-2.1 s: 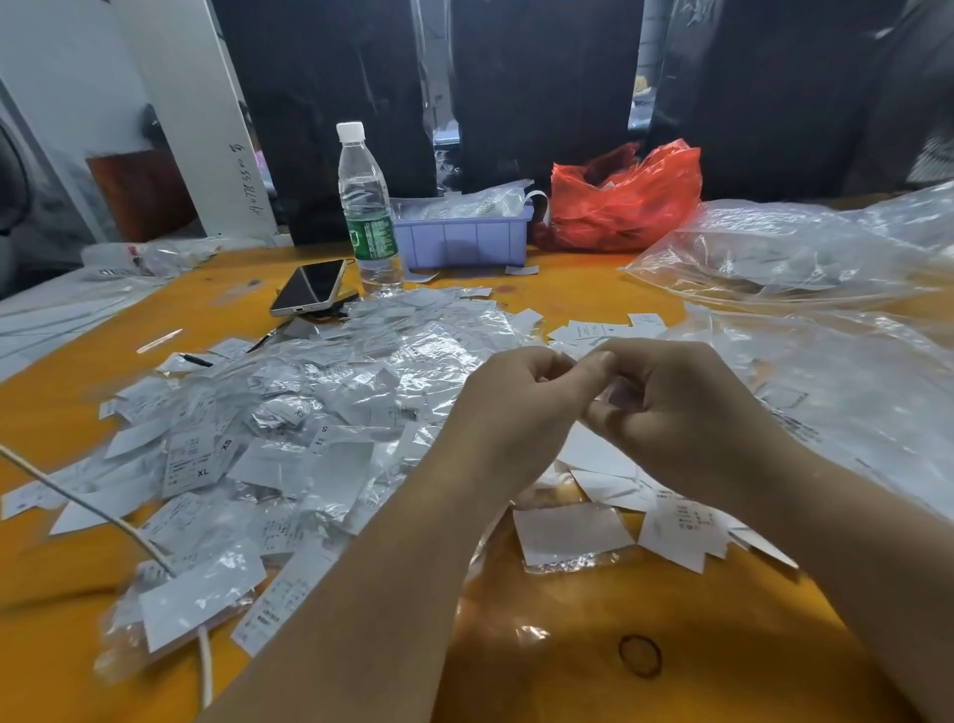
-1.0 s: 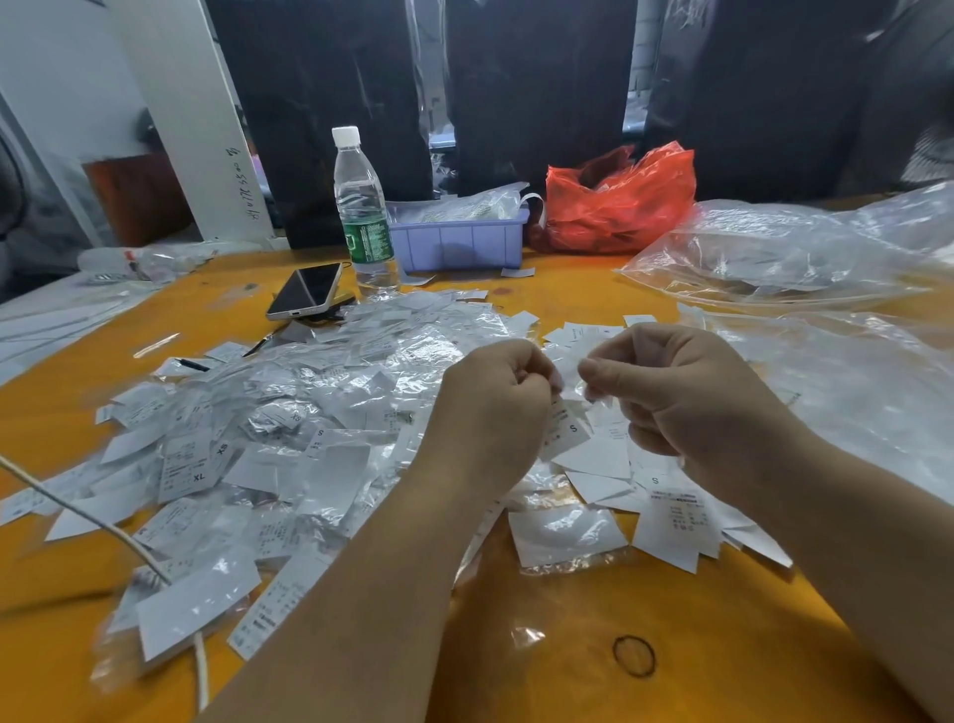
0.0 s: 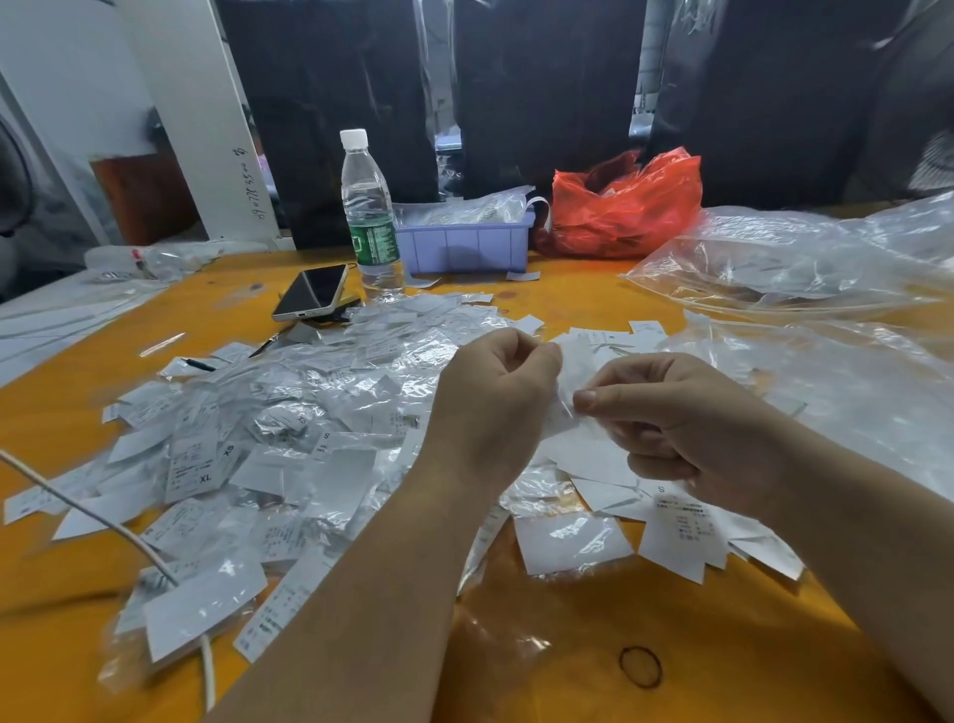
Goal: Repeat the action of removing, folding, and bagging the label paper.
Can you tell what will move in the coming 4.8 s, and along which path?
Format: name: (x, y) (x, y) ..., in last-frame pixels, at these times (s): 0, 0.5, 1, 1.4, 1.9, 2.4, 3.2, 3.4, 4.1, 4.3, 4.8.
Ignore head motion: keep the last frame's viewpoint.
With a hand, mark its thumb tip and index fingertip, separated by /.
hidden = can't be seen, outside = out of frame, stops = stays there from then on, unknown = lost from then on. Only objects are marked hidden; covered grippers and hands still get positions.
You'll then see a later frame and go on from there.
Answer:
white printed paper label: (556, 405) (563, 404) (559, 412) (570, 409) (582, 431) (581, 387) (592, 377) (593, 394) (560, 365) (561, 355) (593, 352)
small clear plastic bag: (577, 370) (583, 372) (589, 367) (594, 348) (620, 342) (635, 334) (640, 336) (642, 341) (627, 340) (625, 341) (617, 344)
left hand: (553, 339)/(560, 375) (557, 351)/(564, 385) (557, 342)/(566, 375) (545, 379)/(573, 359) (586, 383)/(600, 390) (553, 385)/(537, 344) (559, 371)/(550, 359) (563, 387)/(547, 381) (531, 365)/(517, 358) (550, 363)/(520, 357) (594, 379)/(571, 358)
right hand: (575, 413)/(585, 421) (580, 417)/(586, 426) (580, 408)/(583, 421) (599, 376)/(596, 383) (613, 333)/(637, 365) (625, 328)/(640, 357) (616, 328)/(639, 371) (626, 323)/(635, 367) (612, 334)/(619, 367) (610, 337)/(615, 363) (593, 355)/(593, 358)

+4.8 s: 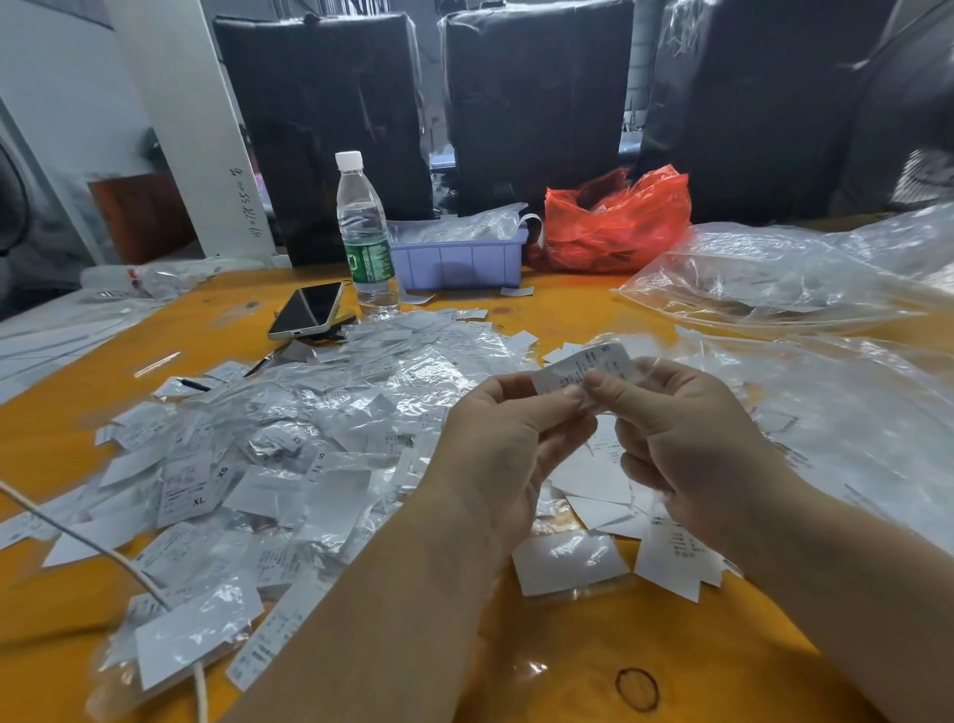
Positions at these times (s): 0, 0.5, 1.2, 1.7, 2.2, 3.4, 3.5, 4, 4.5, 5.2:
white printed paper label: (584, 370) (618, 356) (481, 460) hidden hidden hidden hidden hidden hidden hidden
small clear plastic bag: (608, 362) (618, 356) (484, 460) hidden hidden hidden hidden hidden hidden hidden
white printed paper label: (590, 473) (590, 473) (590, 473) (566, 460) (600, 406) hidden hidden (528, 368) (520, 349) (556, 365)
small clear plastic bag: hidden hidden hidden hidden hidden hidden hidden (582, 371) (579, 381) (587, 392)
left hand: (586, 397)/(564, 376) (585, 390)/(579, 394) (468, 373)/(464, 400) (505, 388)/(517, 367) (570, 422)/(569, 409) (583, 391)/(590, 402) (574, 389)/(584, 402) (525, 371)/(528, 336) (524, 353)/(518, 346) (565, 382)/(570, 367)
right hand: (585, 373)/(585, 376) (583, 386)/(580, 387) (585, 431)/(582, 413) (586, 462)/(586, 452) (593, 385)/(582, 397) (578, 398)/(572, 401) (577, 405)/(576, 418) (589, 376)/(592, 397) (575, 399)/(580, 410) (566, 422)/(554, 422)

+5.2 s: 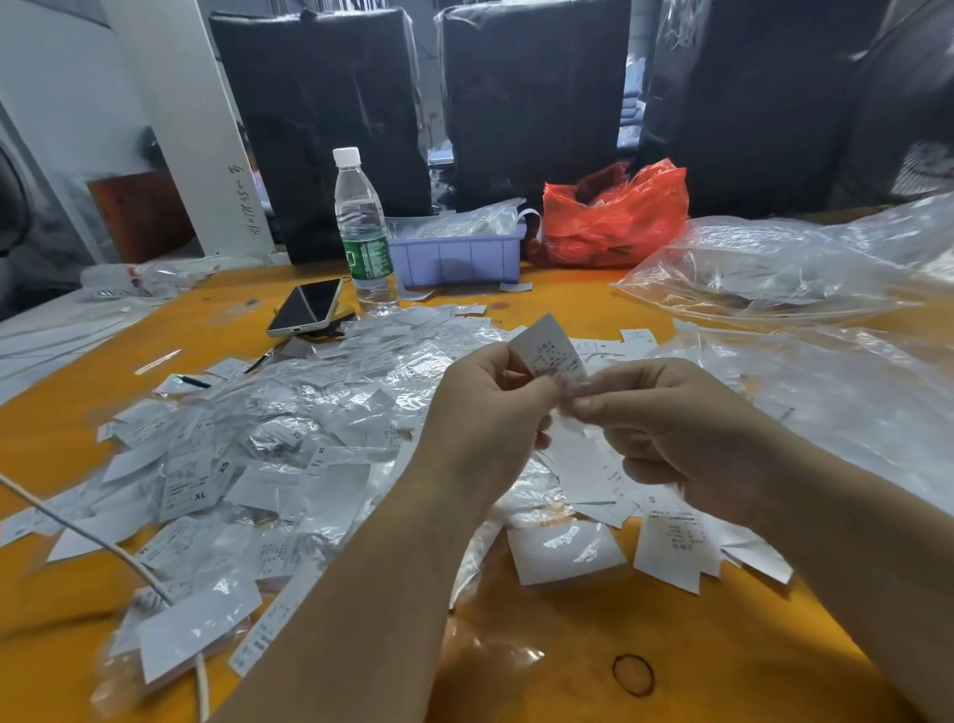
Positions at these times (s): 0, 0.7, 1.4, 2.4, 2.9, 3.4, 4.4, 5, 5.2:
white printed paper label: (549, 353) (519, 339) (542, 348) (550, 360) (533, 346) (538, 354) (557, 357) (575, 365) (588, 386)
left hand: (562, 375)/(567, 360) (534, 350)/(546, 340) (556, 363)/(563, 355) (569, 381)/(573, 365) (546, 365)/(550, 354) (542, 378)/(555, 366) (572, 375)/(577, 365) (538, 337)/(547, 339) (558, 356)/(569, 365)
right hand: (563, 414)/(551, 415) (571, 414)/(564, 419) (569, 391)/(579, 402) (576, 392)/(562, 395) (594, 358)/(601, 382) (588, 372)/(577, 385) (576, 380)/(565, 390) stops

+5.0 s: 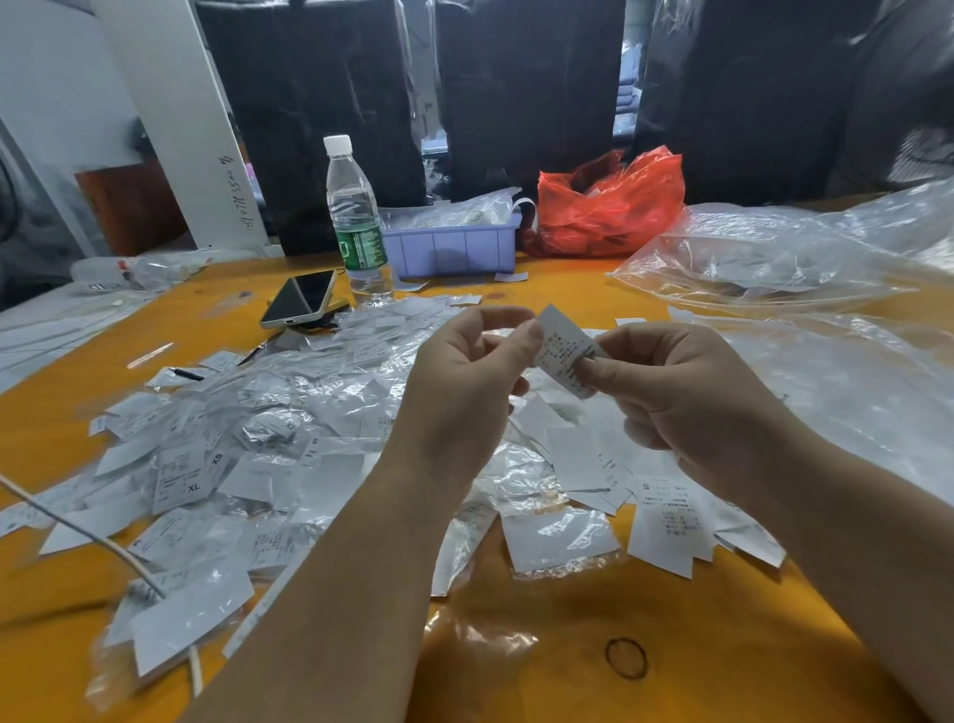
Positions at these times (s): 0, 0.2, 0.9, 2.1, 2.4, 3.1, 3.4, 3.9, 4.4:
white printed paper label: (568, 352) (581, 373) (578, 369) hidden hidden hidden hidden hidden hidden
white printed paper label: (577, 459) (577, 459) (577, 459) (566, 387) (547, 373) (582, 338) (593, 361) (541, 383) (558, 375)
small clear plastic bag: hidden hidden hidden hidden hidden (628, 395) (627, 412) (583, 360) (592, 368)
left hand: (531, 324)/(540, 327) (551, 344)/(563, 352) (556, 353)/(569, 350) (540, 352)/(539, 364) (536, 354)/(547, 351) (656, 418)/(622, 371) (616, 392)/(628, 400) (534, 353)/(544, 384) (572, 366)/(571, 389)
right hand: (574, 362)/(566, 370) (569, 366)/(559, 373) (577, 362)/(576, 360) (578, 370)/(588, 381) (558, 396)/(552, 384) (636, 281)/(543, 324) (635, 287)/(556, 321) (562, 392)/(559, 382) (574, 361)/(580, 369)

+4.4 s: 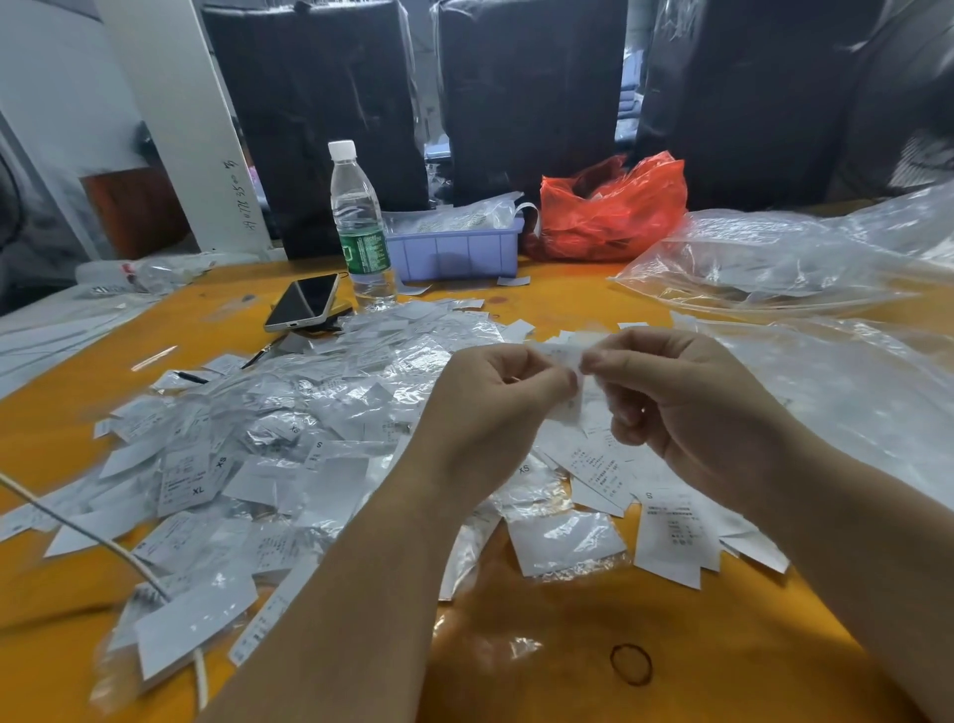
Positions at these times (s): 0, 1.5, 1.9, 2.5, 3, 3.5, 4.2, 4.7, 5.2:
white printed paper label: (563, 380) (547, 339) (545, 334) (559, 348) (561, 351) (546, 340) (543, 350) (552, 346) (555, 345)
small clear plastic bag: (596, 373) (607, 396) (619, 405) (616, 404) (608, 395) (601, 388) (600, 384) (593, 389) (592, 385)
left hand: (577, 370)/(576, 394) (546, 343)/(549, 320) (539, 336)/(545, 317) (553, 342)/(562, 324) (548, 344)/(561, 328) (561, 348)/(535, 308) (554, 359)/(537, 346) (565, 359)/(548, 345) (573, 361)/(551, 343)
right hand: (578, 365)/(585, 374) (567, 384)/(581, 403) (580, 382)/(630, 402) (575, 388)/(596, 405) (574, 381)/(573, 398) (579, 394)/(579, 364) (576, 398)/(567, 373) (577, 374)/(561, 392) (570, 383)/(574, 341)

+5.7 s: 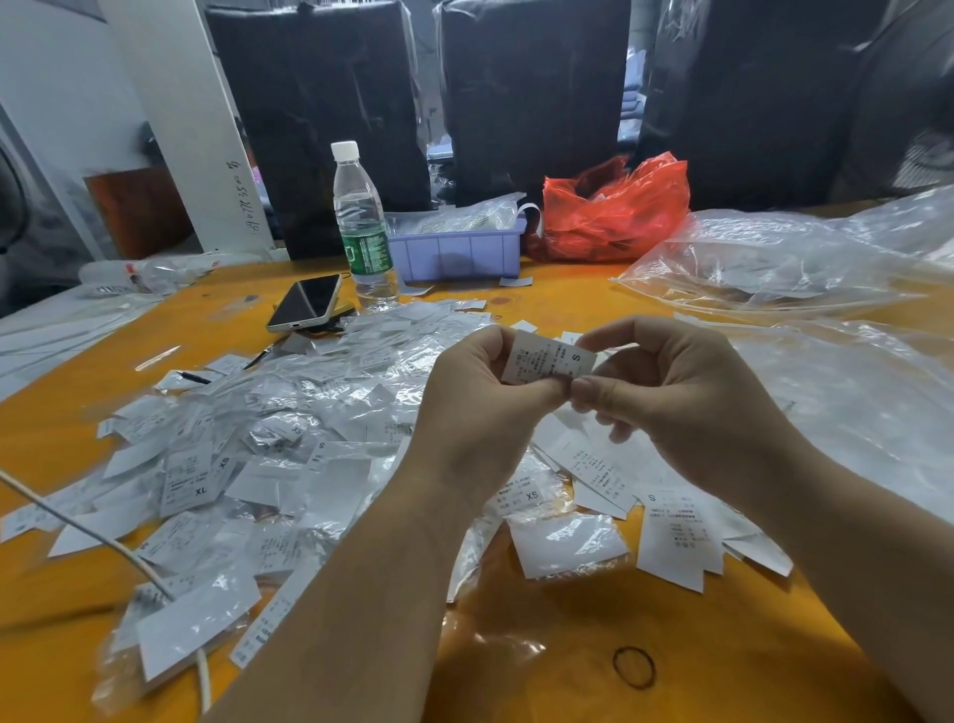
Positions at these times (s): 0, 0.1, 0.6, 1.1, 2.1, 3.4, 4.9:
white printed paper label: (549, 362) (548, 366) (537, 358) (535, 349) (537, 357) (554, 364) (597, 364)
left hand: (580, 382)/(563, 359) (590, 387)/(563, 365) (563, 369)/(556, 363) (563, 359)/(554, 351) (569, 369)/(555, 363) (591, 375)/(577, 385) (575, 363)/(590, 362)
right hand: (569, 390)/(570, 351) (575, 379)/(578, 344) (574, 386)/(578, 346) (575, 393)/(571, 334) (584, 393)/(575, 327) (589, 364)/(591, 310) (575, 385)/(582, 326)

